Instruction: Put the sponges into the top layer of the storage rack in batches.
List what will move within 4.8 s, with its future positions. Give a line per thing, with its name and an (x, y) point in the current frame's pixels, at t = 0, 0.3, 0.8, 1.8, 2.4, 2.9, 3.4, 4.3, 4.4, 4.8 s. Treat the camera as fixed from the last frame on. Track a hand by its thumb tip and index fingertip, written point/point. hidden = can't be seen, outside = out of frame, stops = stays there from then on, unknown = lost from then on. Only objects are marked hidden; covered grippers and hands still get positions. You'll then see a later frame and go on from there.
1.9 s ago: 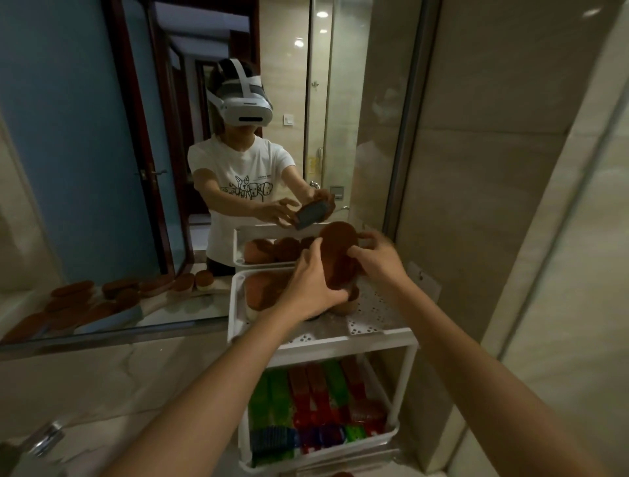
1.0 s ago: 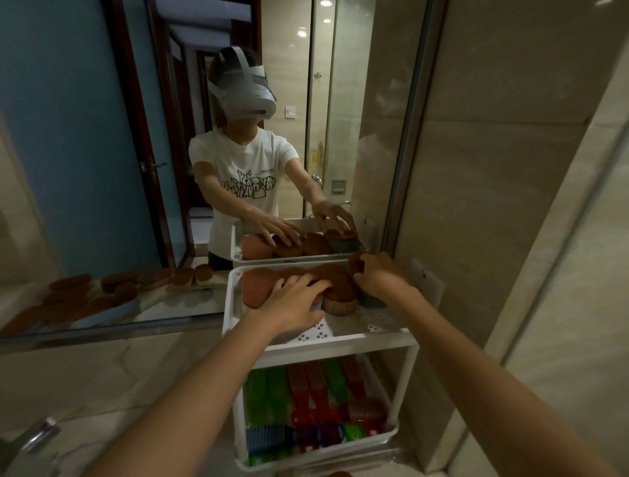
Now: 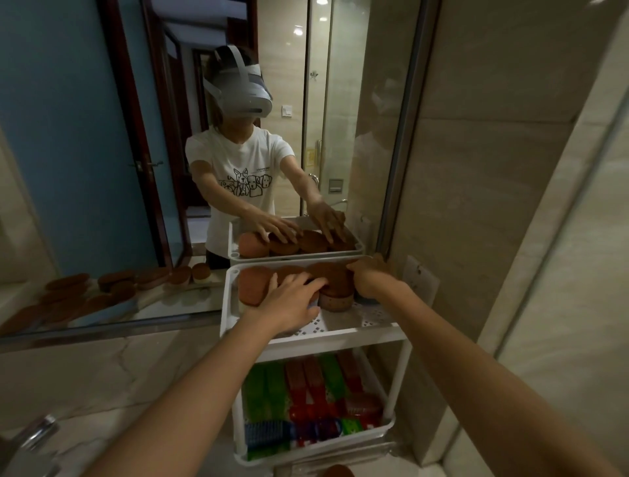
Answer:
pink sponge with brown top: hidden outside outside outside (319, 428) (301, 299) (299, 312) (294, 321) stops
yellow sponge with brown top: hidden hidden outside outside (401, 438) (366, 295) (361, 305) (363, 313) stops
left hand: (321, 304)/(327, 275) (320, 304)/(327, 276) (309, 319)/(314, 298) outside (312, 471)/(316, 387) (308, 327)/(297, 270) (303, 329)/(309, 291) (301, 355)/(320, 328) (306, 413)/(323, 386) outside
right hand: (354, 273)/(354, 267) (350, 272)/(353, 268) (359, 310)/(353, 286) outside (398, 467)/(403, 386) (359, 314)/(368, 269) (366, 313)/(354, 277) (379, 368)/(358, 335) (382, 422)/(363, 386) outside

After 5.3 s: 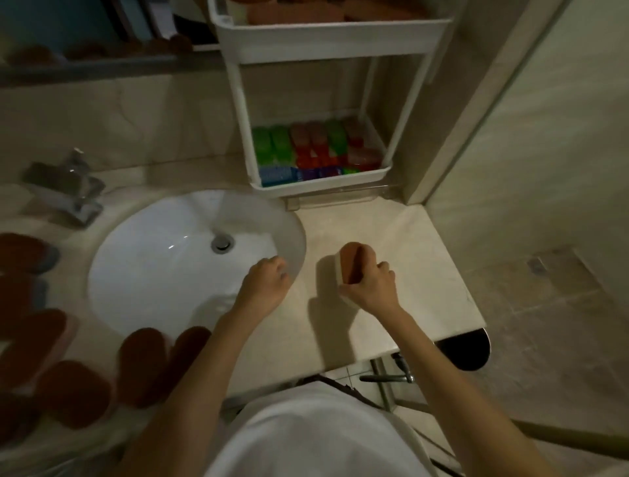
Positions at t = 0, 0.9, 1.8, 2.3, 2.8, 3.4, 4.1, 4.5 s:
yellow sponge with brown top: (353, 269) (246, 229) outside outside outside outside outside outside
yellow sponge with brown top: (187, 354) (192, 272) outside outside outside outside outside outside
left hand: (283, 270)/(282, 266) (213, 260)/(161, 223) outside outside outside outside outside outside
right hand: (339, 284)/(364, 245) (250, 253)/(253, 191) outside outside outside outside outside outside

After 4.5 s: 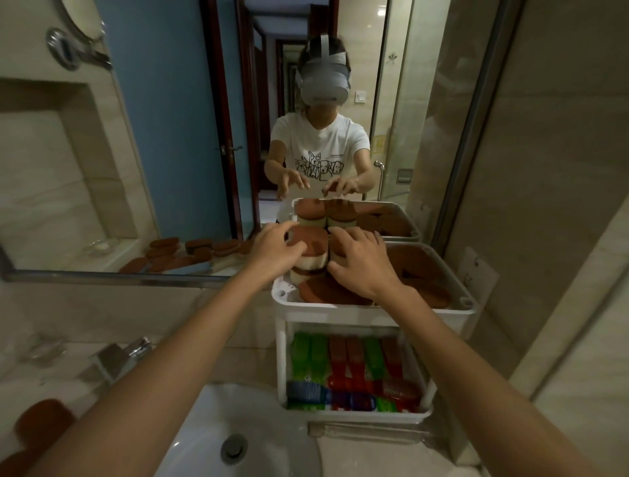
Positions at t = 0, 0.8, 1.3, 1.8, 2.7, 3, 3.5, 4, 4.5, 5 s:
pink sponge with brown top: hidden outside outside outside (319, 238) (330, 222) (334, 229) (365, 209) (425, 236) (420, 251)
pink sponge with brown top: hidden outside outside outside (394, 234) (390, 244) (387, 252) stops
left hand: (304, 239)/(298, 217) outside outside outside (340, 222)/(315, 198) (346, 204)/(329, 199) (340, 207)/(336, 217) (372, 194)/(353, 190) (388, 248)/(386, 231) (385, 251)/(384, 237)
right hand: (327, 259)/(329, 225) outside outside outside (384, 220)/(398, 198) (376, 231)/(382, 226) (376, 239)/(371, 237) (387, 190)/(381, 198) (442, 224)/(453, 219) (411, 248)/(409, 238)

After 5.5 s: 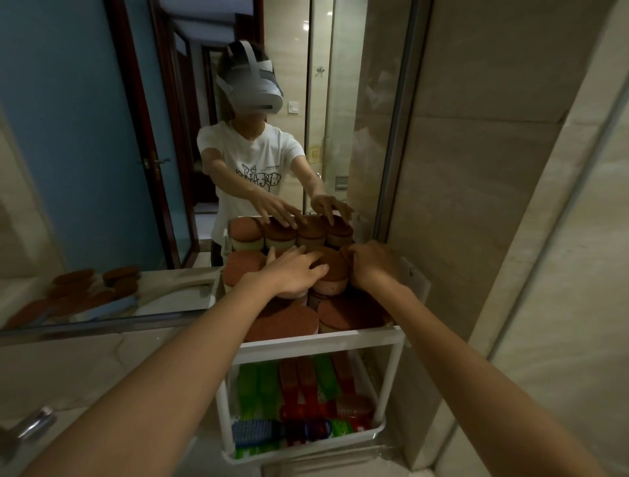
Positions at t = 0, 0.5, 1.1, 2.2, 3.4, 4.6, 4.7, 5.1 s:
blue sponge with brown top: hidden hidden outside outside (286, 308) (290, 308) (289, 307) (278, 305)
pink sponge with brown top: hidden hidden outside outside (344, 302) (348, 302) (348, 302) (365, 301)
left hand: (327, 261)/(324, 249) (146, 348)/(164, 334) outside outside (289, 322)/(286, 276) (279, 324)/(300, 283) (283, 324)/(300, 285) (224, 298)/(233, 263)
right hand: (348, 258)/(344, 259) (189, 330)/(188, 306) outside outside/(26, 442) (337, 313)/(338, 270) (348, 317)/(333, 278) (343, 315)/(334, 278) (286, 305)/(289, 276)

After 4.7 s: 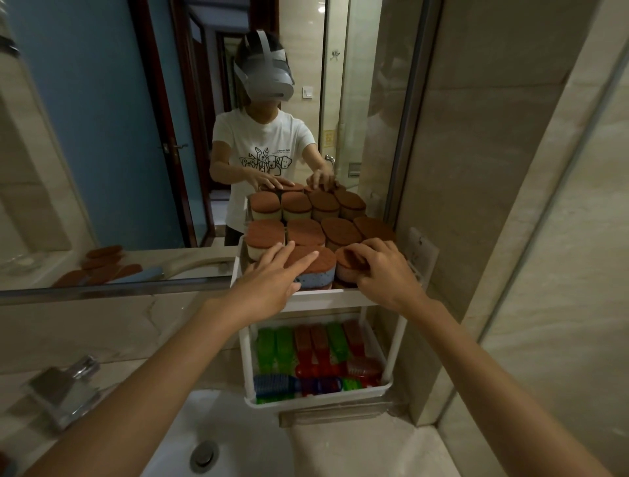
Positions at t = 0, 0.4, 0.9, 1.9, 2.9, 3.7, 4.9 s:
pink sponge with brown top: (360, 264) (376, 264) stops
pink sponge with brown top: outside outside outside outside outside (246, 221) (264, 220)
blue sponge with brown top: outside outside outside outside outside (297, 208) (303, 219)
left hand: (301, 280)/(316, 246) (252, 246)/(258, 218) outside outside outside (225, 232)/(253, 182) (260, 210)/(252, 207)
right hand: (355, 274)/(347, 242) (305, 256)/(307, 232) outside outside outside (281, 227)/(301, 181) (284, 214)/(304, 182)

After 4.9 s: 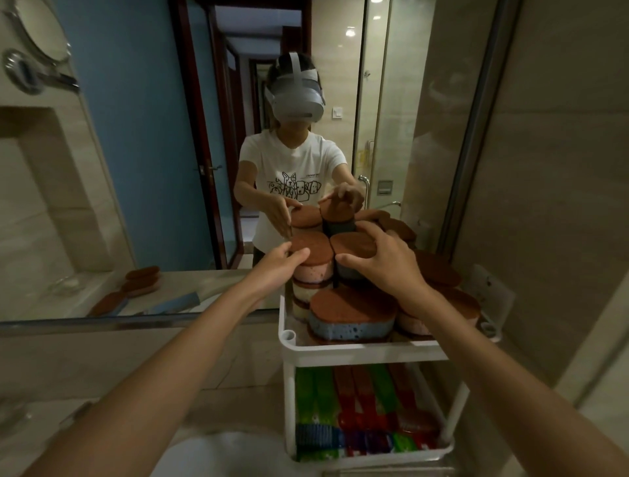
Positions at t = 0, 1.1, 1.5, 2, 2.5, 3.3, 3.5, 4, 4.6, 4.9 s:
pink sponge with brown top: (312, 257) (313, 259) (314, 259) (314, 260) (294, 260) hidden hidden hidden hidden hidden
left hand: (309, 246)/(298, 240) (315, 250)/(307, 234) (315, 250)/(308, 234) (314, 249)/(310, 235) (241, 245)/(253, 238) outside outside outside outside outside
right hand: (336, 252)/(356, 216) (346, 248)/(366, 221) (338, 256)/(350, 239) (334, 263)/(349, 249) (288, 265)/(296, 246) outside outside outside outside outside

